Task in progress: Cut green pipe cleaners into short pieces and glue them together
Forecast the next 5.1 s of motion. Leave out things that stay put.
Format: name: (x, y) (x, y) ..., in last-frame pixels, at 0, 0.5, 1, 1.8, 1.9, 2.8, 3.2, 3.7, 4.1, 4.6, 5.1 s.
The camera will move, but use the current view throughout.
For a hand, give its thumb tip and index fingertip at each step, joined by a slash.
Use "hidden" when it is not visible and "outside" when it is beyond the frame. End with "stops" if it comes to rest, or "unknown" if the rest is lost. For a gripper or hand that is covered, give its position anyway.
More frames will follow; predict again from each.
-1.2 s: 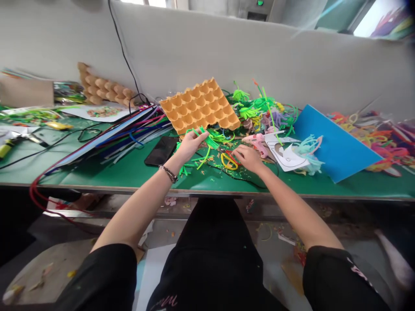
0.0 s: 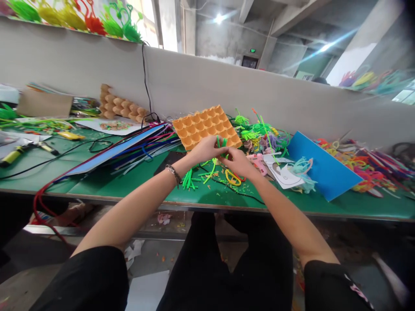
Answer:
green pipe cleaner bundle: (222, 145) (230, 149) (236, 146) (234, 151) stops
left hand: (227, 149)/(220, 150) (230, 154)/(228, 154) (237, 151)/(234, 148) (235, 157)/(232, 156) (233, 157)/(229, 156) (235, 151)/(233, 152) (234, 151)/(233, 152) (238, 153)/(234, 153) (236, 152)/(232, 152) (235, 154)/(233, 153) (236, 155)/(233, 158)
right hand: (220, 157)/(219, 156) (225, 158)/(226, 159) (230, 154)/(233, 156) (231, 155)/(231, 150) (229, 153)/(231, 150) (234, 146)/(234, 145) (234, 147)/(235, 145) (233, 148)/(235, 147) (235, 147)/(235, 143) (234, 148)/(234, 144) (236, 146)/(235, 146)

